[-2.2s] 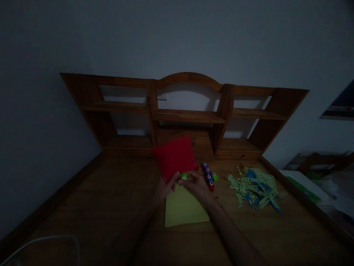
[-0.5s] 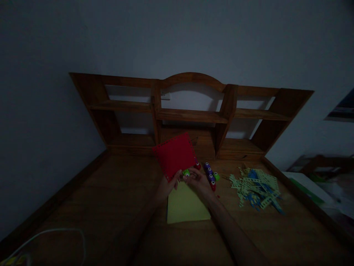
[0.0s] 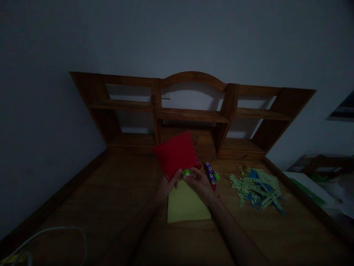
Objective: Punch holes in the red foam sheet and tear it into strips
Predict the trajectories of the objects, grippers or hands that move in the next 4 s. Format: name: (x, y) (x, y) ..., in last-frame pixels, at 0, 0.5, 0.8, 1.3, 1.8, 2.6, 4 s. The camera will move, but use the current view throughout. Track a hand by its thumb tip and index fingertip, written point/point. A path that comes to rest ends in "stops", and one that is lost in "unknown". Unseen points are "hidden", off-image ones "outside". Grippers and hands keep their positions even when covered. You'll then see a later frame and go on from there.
red foam sheet: (176, 154) (177, 155) (177, 155) (178, 155) (178, 156) (179, 158) (180, 162)
left hand: (180, 171)/(180, 179) (180, 171)/(179, 179) (179, 171)/(179, 179) (181, 171)/(179, 179) (182, 174)/(181, 181) (182, 176)/(181, 180) (188, 182)/(185, 181)
right hand: (186, 178)/(187, 170) (186, 179)/(189, 172) (186, 180)/(189, 172) (186, 179)/(188, 172) (190, 175)/(190, 172) (190, 175)/(189, 172) (190, 174)/(193, 178)

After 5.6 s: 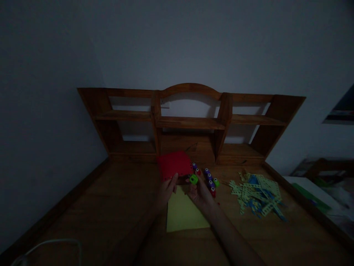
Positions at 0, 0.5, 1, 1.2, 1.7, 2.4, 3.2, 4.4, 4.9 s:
green hole punch: (194, 179) (194, 179) (195, 180) (195, 180) (196, 183) (194, 181) (186, 180) stops
left hand: (176, 176)/(175, 191) (174, 173)/(176, 182) (172, 173)/(173, 180) (173, 177)/(172, 178) unknown
right hand: (195, 174)/(190, 177) (195, 176)/(191, 178) (195, 177)/(191, 178) (195, 177)/(191, 178) (195, 177)/(192, 179) (194, 177)/(191, 178) (184, 186)/(186, 177) (183, 187)/(184, 181) (184, 187)/(184, 181)

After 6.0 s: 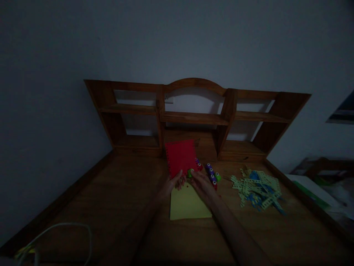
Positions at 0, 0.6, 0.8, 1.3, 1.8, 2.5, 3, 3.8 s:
red foam sheet: (181, 157) (182, 157) (182, 158) (183, 161) (178, 161) (171, 156) stops
green hole punch: (190, 174) (190, 174) (191, 174) (192, 175) (189, 177) (190, 175) (190, 178) (191, 187)
left hand: (181, 170)/(185, 181) (182, 171)/(185, 181) (182, 171)/(184, 181) (186, 176)/(187, 183) (182, 172)/(179, 187) (173, 165)/(176, 181) (171, 163)/(177, 178) (171, 163)/(176, 178)

